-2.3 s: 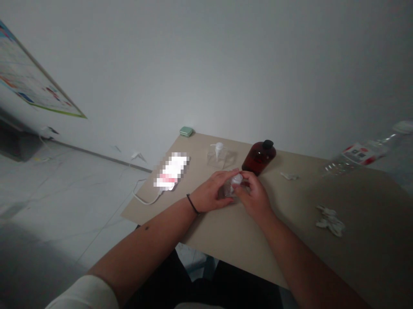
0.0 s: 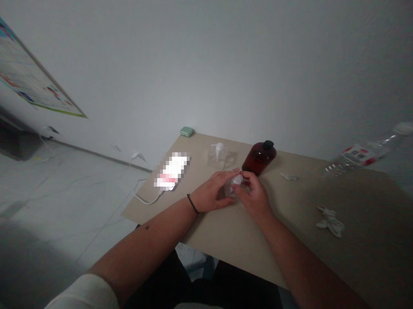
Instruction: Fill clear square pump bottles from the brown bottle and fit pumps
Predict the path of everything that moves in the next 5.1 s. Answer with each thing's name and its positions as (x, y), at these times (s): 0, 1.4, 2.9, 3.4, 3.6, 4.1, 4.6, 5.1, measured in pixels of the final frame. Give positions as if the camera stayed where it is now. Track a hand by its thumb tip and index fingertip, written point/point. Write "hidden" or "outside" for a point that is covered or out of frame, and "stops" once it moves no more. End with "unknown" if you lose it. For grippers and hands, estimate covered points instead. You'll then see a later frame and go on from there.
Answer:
clear square bottle: (233, 188) (233, 189) (231, 195) (234, 193) (235, 194) (239, 194) (239, 196) (233, 197)
white pump head: (237, 180) (237, 180) (237, 187) (283, 171) (308, 179) (297, 188) (295, 186) (293, 189)
left hand: (235, 202)/(241, 170) (234, 201)/(241, 170) (234, 204)/(228, 165) stops
right hand: (233, 183)/(236, 175) (235, 184)/(236, 175) (238, 188)/(238, 171) (284, 166)/(289, 163) (310, 180)/(321, 181) (293, 192)/(302, 182) (294, 187)/(303, 181) (301, 187)/(300, 185)

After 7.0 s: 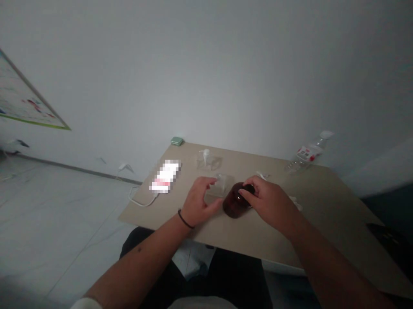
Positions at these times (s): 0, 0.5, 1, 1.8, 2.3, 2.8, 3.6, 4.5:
brown bottle: (237, 200) (229, 206) (228, 207) (230, 207) (231, 207) (232, 207) (230, 210) (247, 187)
black bottle cap: (248, 190) (237, 198) (236, 197) (239, 201) (239, 197) (238, 175) stops
right hand: (241, 190)/(242, 189) (227, 194)/(233, 196) (229, 195)/(230, 193) (231, 201)/(223, 181) (236, 191)/(231, 192) (236, 175)/(236, 169) (226, 226)/(232, 193) (242, 198)/(247, 175)

